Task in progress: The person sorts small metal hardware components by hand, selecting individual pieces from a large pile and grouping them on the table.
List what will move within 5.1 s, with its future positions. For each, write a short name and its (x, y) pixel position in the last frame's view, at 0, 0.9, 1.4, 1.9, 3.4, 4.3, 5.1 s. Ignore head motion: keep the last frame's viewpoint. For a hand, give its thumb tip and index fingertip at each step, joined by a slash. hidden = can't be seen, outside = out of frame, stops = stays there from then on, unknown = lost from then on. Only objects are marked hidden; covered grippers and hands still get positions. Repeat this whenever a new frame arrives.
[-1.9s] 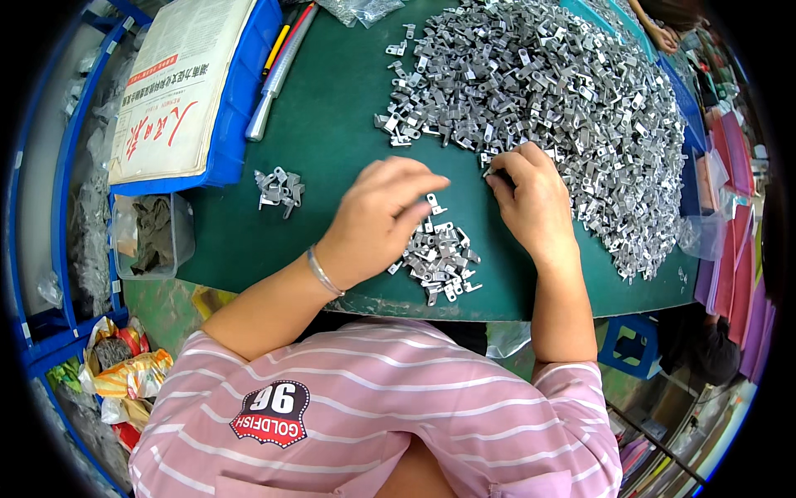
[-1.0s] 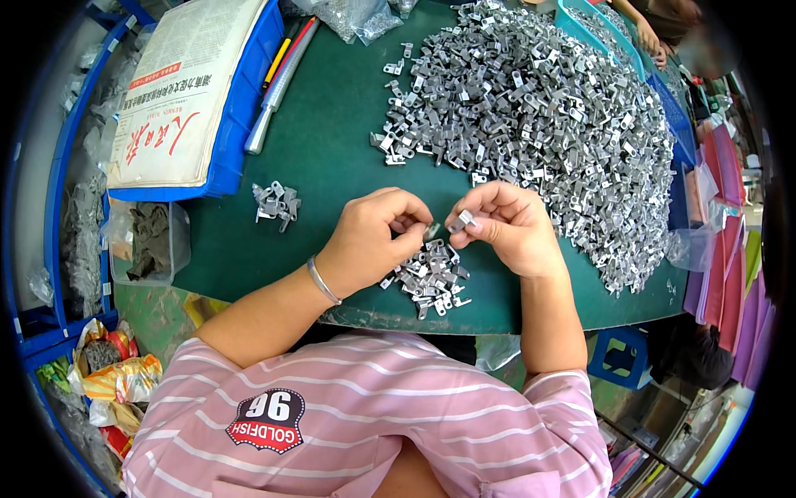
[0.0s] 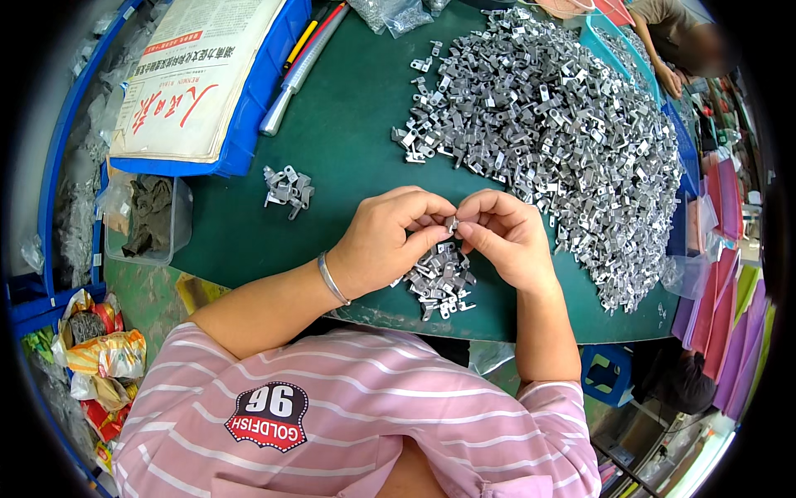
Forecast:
small metal bracket: hidden hidden hidden (439, 195) (437, 230) hidden hidden
small metal bracket: hidden hidden hidden hidden hidden (412, 169) (425, 190)
left hand: (440, 231)/(448, 212) (433, 232)/(444, 222) (442, 242)/(447, 231) (435, 212)/(437, 186) (425, 234)/(429, 220) (406, 171)/(409, 161) (427, 195)/(427, 183)
right hand: (462, 227)/(458, 211) (467, 222)/(462, 214) (504, 172)/(498, 161) (463, 208)/(458, 195) (459, 191)/(454, 176) (470, 189)/(474, 180) (474, 182)/(477, 178)

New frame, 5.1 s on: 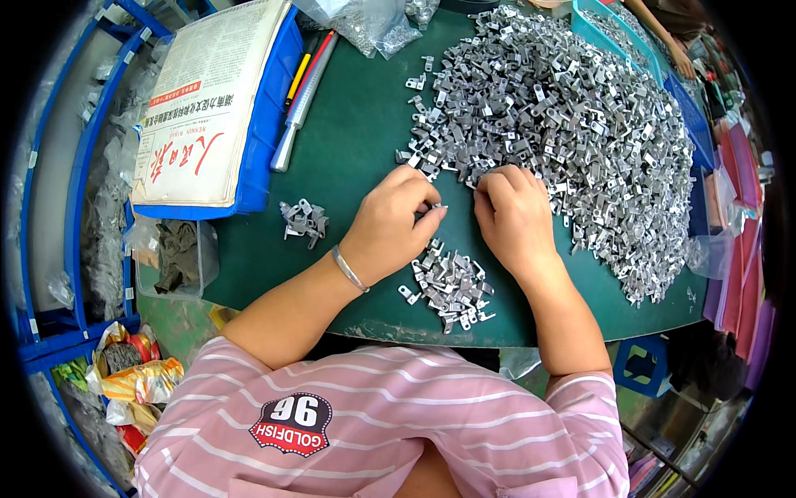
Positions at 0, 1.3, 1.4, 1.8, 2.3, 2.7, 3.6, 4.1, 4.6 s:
small metal bracket: (435, 207) (453, 209) (452, 212) hidden hidden hidden hidden hidden hidden
small metal bracket: hidden hidden hidden hidden (418, 194) (443, 191) (447, 204) (359, 178) hidden
small metal bracket: hidden hidden hidden hidden hidden (479, 179) (481, 199) hidden hidden
left hand: (438, 212)/(436, 200) (445, 229)/(448, 201) (448, 232)/(447, 201) (420, 198)/(419, 184) (420, 197)/(422, 183) (427, 189)/(440, 181) (426, 193)/(441, 192) (354, 194)/(352, 180) (305, 215)/(311, 203)
right hand: (483, 192)/(485, 189) (484, 237)/(477, 228) (479, 239)/(473, 232) (478, 255)/(476, 245) (473, 194)/(486, 193) (487, 188)/(495, 194) (493, 202)/(487, 206) (493, 201)/(497, 193) (487, 189)/(486, 185)

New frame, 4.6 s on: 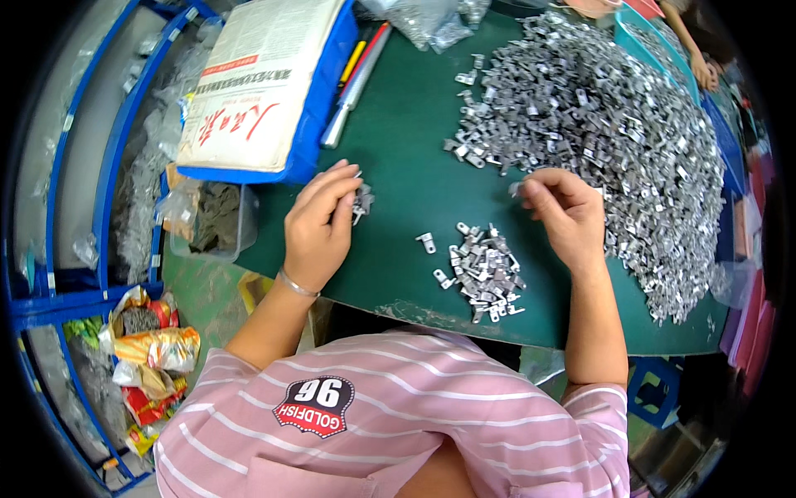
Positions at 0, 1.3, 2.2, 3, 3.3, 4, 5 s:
small metal bracket: hidden (472, 168) (477, 173) (469, 188) (488, 199) (467, 254) hidden
left hand: (349, 192)/(357, 180) (466, 171)/(467, 152) (463, 188)/(474, 166) (464, 192)/(465, 177) (480, 205)/(484, 185) (461, 256)/(463, 242) (390, 199)/(384, 184)
right hand: (527, 185)/(526, 181) (509, 184)/(515, 176) (509, 187)/(508, 186) (503, 209)/(502, 195) (498, 202)/(495, 194) (483, 185)/(487, 176) (482, 167)/(474, 156)

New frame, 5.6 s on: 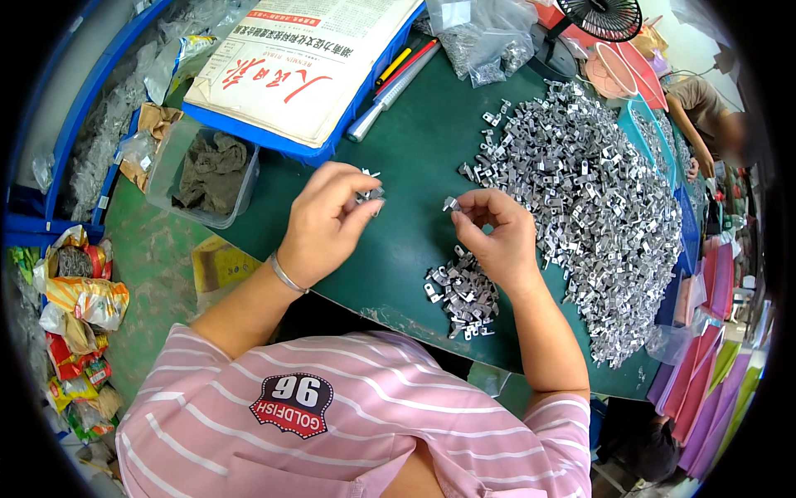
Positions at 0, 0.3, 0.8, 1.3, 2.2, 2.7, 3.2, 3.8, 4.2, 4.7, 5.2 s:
small metal bracket: (450, 204) (427, 225) (378, 192) hidden hidden hidden hidden hidden hidden hidden hidden
small metal bracket: hidden hidden (486, 187) (478, 219) hidden hidden hidden hidden hidden hidden hidden
small metal bracket: hidden hidden hidden hidden (488, 221) (481, 232) (458, 254) hidden hidden hidden hidden
small metal bracket: hidden hidden hidden hidden hidden hidden hidden (479, 226) (462, 267) hidden hidden
small metal bracket: hidden hidden hidden hidden hidden hidden hidden hidden hidden (486, 199) (506, 233)
left hand: (377, 207)/(378, 185) (414, 224)/(416, 213) (372, 196)/(379, 180) (467, 231)/(477, 206) (467, 262)/(465, 250) (471, 243)/(471, 228) (448, 247)/(458, 249) (470, 242)/(473, 216) (469, 276)/(470, 261) (462, 230)/(465, 217) (458, 191)/(476, 171)
right hand: (456, 216)/(459, 206) (447, 228)/(448, 220) (475, 186)/(475, 170) (498, 218)/(503, 207) (492, 221)/(491, 213) (487, 232)/(484, 220) (504, 200)/(505, 190) (487, 239)/(488, 229) (498, 213)/(496, 198) (497, 201)/(497, 194) (510, 243)/(530, 223)

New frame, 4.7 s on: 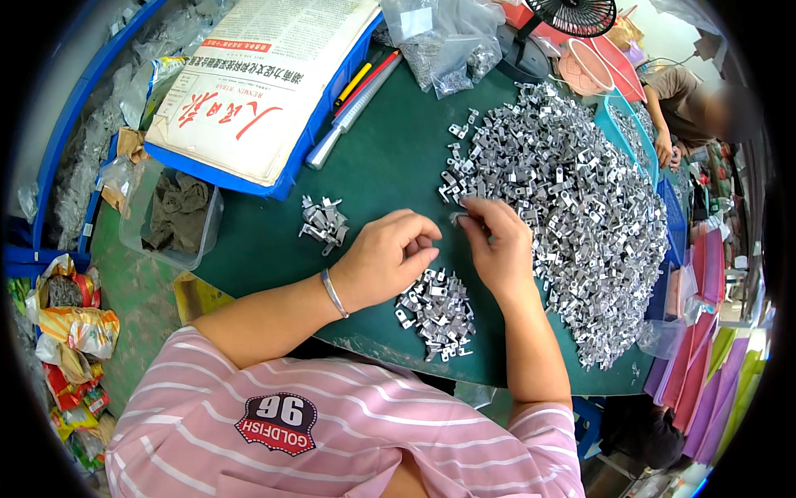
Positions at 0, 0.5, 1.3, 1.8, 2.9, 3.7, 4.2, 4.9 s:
small metal bracket: (456, 218) (478, 253) hidden hidden hidden hidden hidden hidden
small metal bracket: hidden hidden hidden hidden (456, 235) (458, 261) hidden hidden
small metal bracket: hidden hidden hidden hidden hidden hidden (464, 237) (467, 255)
left hand: (432, 253)/(434, 239) (428, 210)/(445, 188) (460, 245)/(469, 232) (434, 200)/(459, 181) (448, 243)/(456, 225) (438, 231)/(456, 218) (462, 230)/(462, 227) (450, 219)/(455, 212)
right hand: (469, 219)/(468, 211) (483, 263)/(503, 241) (476, 249)/(478, 239) (484, 260)/(496, 247) (463, 251)/(468, 229) (472, 269)/(476, 264) (472, 253)/(477, 233) (479, 268)/(479, 260)

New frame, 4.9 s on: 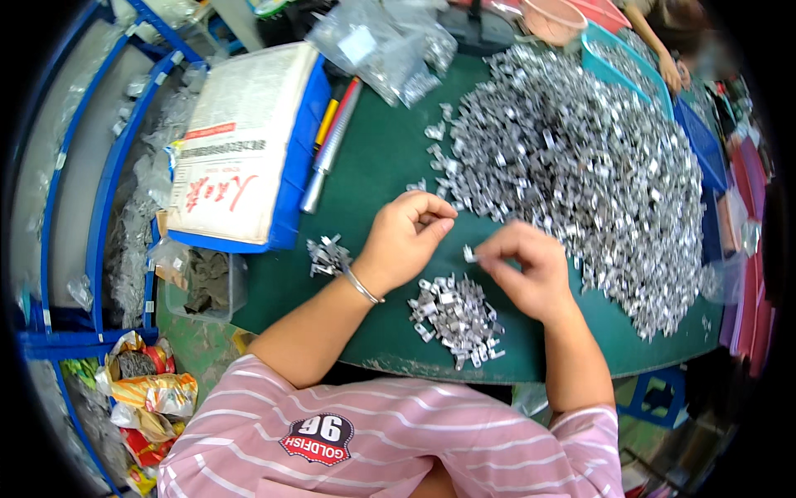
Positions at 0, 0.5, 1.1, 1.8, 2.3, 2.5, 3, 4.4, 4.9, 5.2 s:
small metal bracket: (470, 254) (466, 270) hidden hidden hidden hidden hidden hidden hidden hidden
small metal bracket: hidden hidden (445, 228) (439, 221) (462, 235) (468, 247) (473, 247) (480, 253) stops
left hand: (448, 222)/(452, 213) (433, 218)/(437, 206) (441, 225)/(443, 218) (427, 221)/(433, 202) (453, 244)/(456, 231) (455, 251)/(463, 234) (462, 257)/(463, 243) (438, 215)/(447, 188) (449, 228)/(454, 219) (454, 236)/(458, 215)
right hand: (489, 263)/(484, 256) (483, 274)/(473, 268) (492, 255)/(490, 247) (489, 246)/(480, 239) (481, 262)/(477, 254) (481, 243)/(477, 236) (487, 243)/(481, 234) (511, 249)/(506, 236) (492, 260)/(486, 245) (494, 257)/(489, 244)

